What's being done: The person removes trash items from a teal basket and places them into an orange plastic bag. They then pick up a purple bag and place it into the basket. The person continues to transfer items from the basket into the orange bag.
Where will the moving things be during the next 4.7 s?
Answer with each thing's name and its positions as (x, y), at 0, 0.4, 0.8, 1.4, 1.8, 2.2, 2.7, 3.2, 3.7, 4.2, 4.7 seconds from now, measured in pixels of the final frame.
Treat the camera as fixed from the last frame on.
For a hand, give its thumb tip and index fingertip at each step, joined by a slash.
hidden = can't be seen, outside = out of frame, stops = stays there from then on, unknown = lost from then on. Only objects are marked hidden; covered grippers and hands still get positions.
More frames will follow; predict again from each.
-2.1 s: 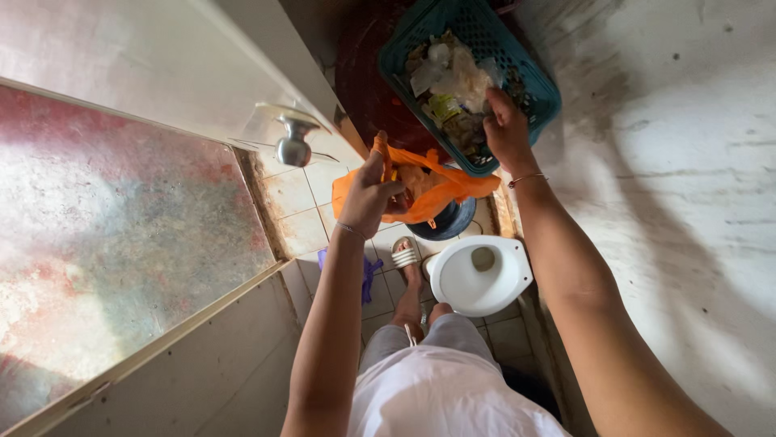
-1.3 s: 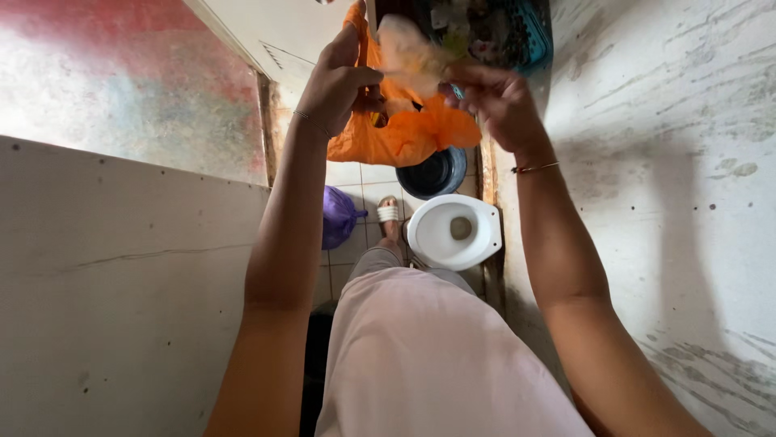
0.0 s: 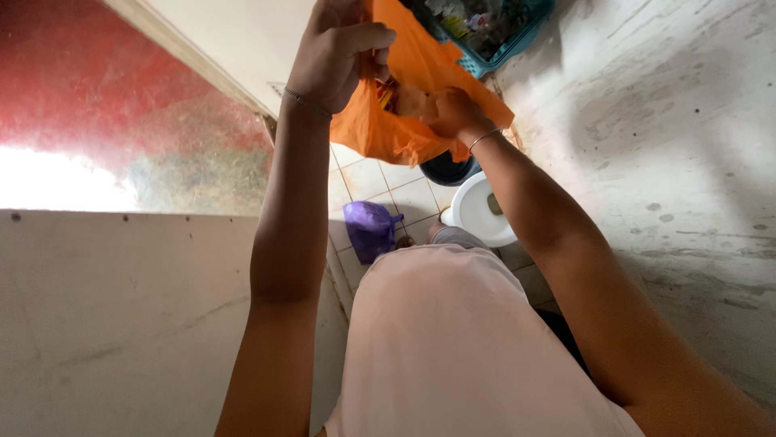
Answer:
orange plastic bag: (410, 107) (424, 86) (446, 59) outside outside outside (447, 18) (431, 49) (415, 25) (436, 22) (431, 49)
crumpled whitish plastic with orange stain: (413, 102) (425, 80) (445, 37) outside outside outside (444, 5) hidden hidden hidden hidden
left hand: (388, 35)/outside (384, 38)/outside (425, 20)/outside outside outside outside (427, 1)/outside (411, 14)/outside outside outside outside
right hand: (422, 120)/(430, 106) (446, 108)/(460, 58) (480, 82)/(489, 55) (475, 17)/outside (473, 26)/(478, 2) (477, 22)/(480, 2) outside outside outside (406, 13)/outside (414, 10)/(410, 14)

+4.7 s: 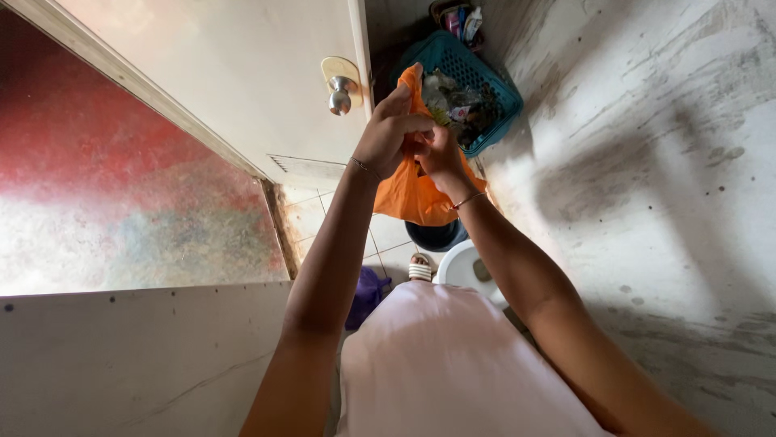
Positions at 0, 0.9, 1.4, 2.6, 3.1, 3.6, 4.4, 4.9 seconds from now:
orange plastic bag: (418, 182) (413, 160) (413, 171) (413, 159) (423, 168) (445, 161) (440, 116) (439, 136)
crumpled whitish plastic with orange stain: hidden hidden hidden (411, 158) (437, 167) hidden hidden hidden
left hand: (430, 127)/(429, 85) (424, 104)/(420, 73) (423, 117)/(414, 64) (380, 121)/(369, 62) (374, 133)/(363, 89) (424, 145)/(418, 113) (424, 107)/(402, 93) (417, 127)/(403, 104)
right hand: (408, 138)/(405, 139) (411, 131)/(411, 127) (412, 136)/(408, 137) (430, 174)/(439, 147) (465, 202)/(466, 164) (468, 161)/(471, 168) (437, 141)/(424, 122) (462, 121)/(460, 99)

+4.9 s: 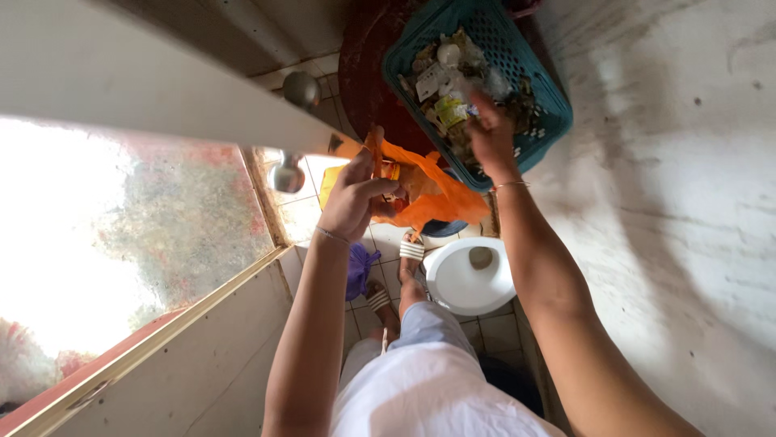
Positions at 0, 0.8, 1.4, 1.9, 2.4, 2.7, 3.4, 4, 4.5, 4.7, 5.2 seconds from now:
orange plastic bag: (422, 192) (377, 291) (328, 392) (359, 286) (392, 257) (414, 238) (410, 222) (407, 243) (358, 298) (329, 336) (294, 399)
crumpled whitish plastic with orange stain: hidden hidden hidden hidden (378, 314) (405, 270) hidden hidden hidden hidden hidden
crinkled transparent plastic bag: (487, 85) (427, 225) (361, 283) (370, 216) (341, 281) (377, 251) (395, 214) (384, 226) (358, 268) (355, 275) (345, 292)
small brownish plastic wad: hidden hidden hidden hidden hidden hidden (456, 148) (465, 153) (396, 258) (348, 283) (321, 306)
left hand: (393, 186)/(383, 133) (342, 285)/(340, 215) (311, 359)/(326, 295) (261, 358)/(269, 289) (306, 291)/(312, 216) (362, 265)/(368, 199) (382, 234)/(384, 172) (364, 247)/(369, 188) (333, 292)/(338, 224) (309, 329)/(314, 256) (276, 387)/(291, 314)
right hand: (469, 121)/(471, 92) (508, 319)/(488, 296) (352, 297)/(342, 272) (387, 264)/(400, 259) (449, 264)/(464, 204) (462, 214)/(471, 204) (456, 172)/(454, 163) (486, 168)/(484, 153) (435, 264)/(414, 247) (378, 289)/(366, 273) (326, 302)/(306, 270)

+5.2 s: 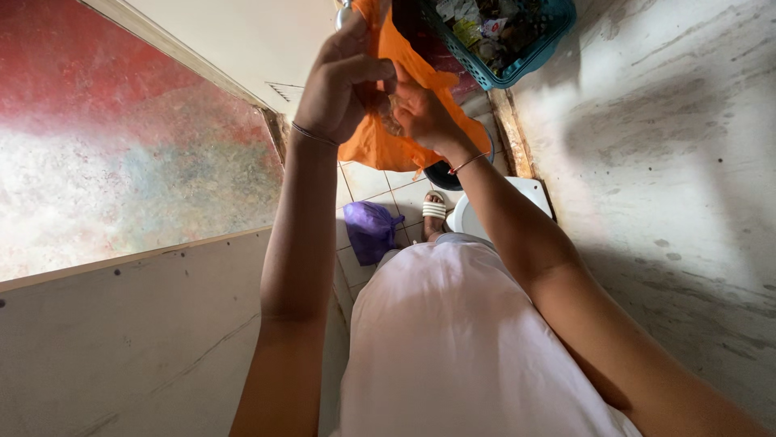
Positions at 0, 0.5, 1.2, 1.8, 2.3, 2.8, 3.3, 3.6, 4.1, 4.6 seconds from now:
orange plastic bag: (398, 115) (433, 93) (470, 81) (470, 6) outside (474, 41) (453, 85) (429, 86) (435, 97) (460, 98)
crinkled transparent plastic bag: (417, 85) (411, 97) (454, 59) outside outside (459, 34) hidden hidden hidden hidden
white and red sachet: outside outside outside outside outside outside (464, 55) (448, 70) (413, 103) (429, 100)
left hand: (388, 69)/outside (389, 56)/outside (445, 46)/outside outside outside (448, 27)/outside (436, 70)/(434, 16) (418, 69)/outside (401, 60)/outside (417, 73)/(423, 11)
right hand: (395, 112)/(374, 75) (458, 140)/(455, 74) (502, 61)/(506, 61) (462, 31)/(444, 29) (455, 21)/(448, 18) outside (497, 54)/(492, 47) (428, 103)/(427, 107) (438, 127)/(459, 69) (480, 135)/(500, 74)

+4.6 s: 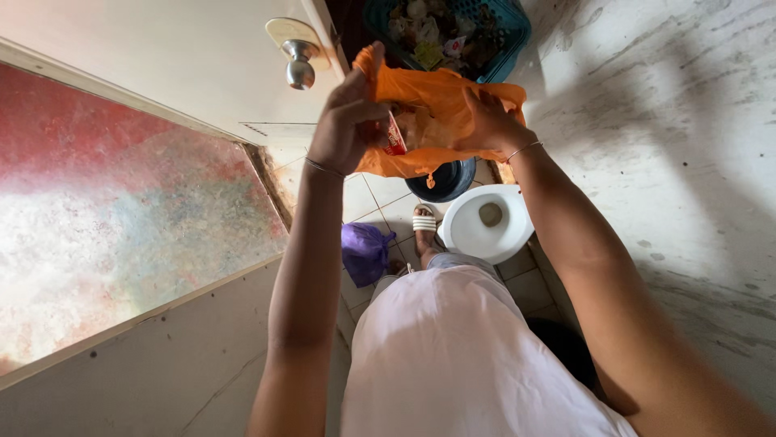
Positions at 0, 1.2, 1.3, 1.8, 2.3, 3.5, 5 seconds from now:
orange plastic bag: (430, 121) (432, 40) (432, 35) (434, 37) (439, 78) (310, 229) (368, 285)
white and red sachet: (395, 134) hidden hidden hidden (412, 74) hidden hidden
yellow wrapper: (428, 55) (428, 55) (428, 55) (436, 53) (466, 15) hidden hidden
left hand: (378, 111)/(379, 47) (414, 36)/(406, 10) (414, 33)/(408, 7) (415, 37)/(408, 9) (410, 79)/(404, 43) (219, 247)/(213, 207) (322, 273)/(320, 260)
right hand: (458, 151)/(471, 88) (439, 69)/(432, 27) (442, 58)/(428, 30) (452, 58)/(443, 53) (480, 32)/(494, 41) (368, 192)/(358, 159) (316, 280)/(311, 275)

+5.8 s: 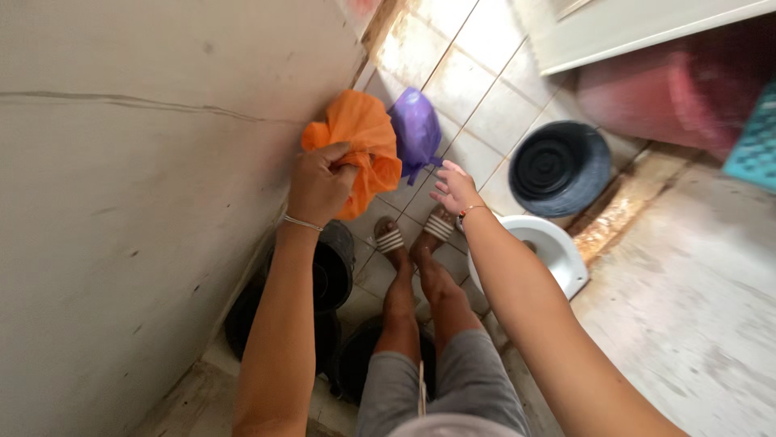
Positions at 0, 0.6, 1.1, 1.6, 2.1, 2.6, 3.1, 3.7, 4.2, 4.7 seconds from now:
orange plastic bag: (358, 146) (362, 133) (337, 157) (372, 273) (669, 284) outside outside outside outside outside
purple bag: (416, 131) (448, 135) (448, 141) (515, 187) (761, 147) outside outside outside outside outside
left hand: (354, 160)/(360, 148) (356, 163)/(360, 153) (336, 197)/(339, 198) (457, 268)/(433, 205) outside outside outside unknown
right hand: (440, 169)/(442, 159) (440, 156)/(439, 151) (443, 154)/(441, 151) (542, 225)/(536, 224) outside outside outside outside outside outside

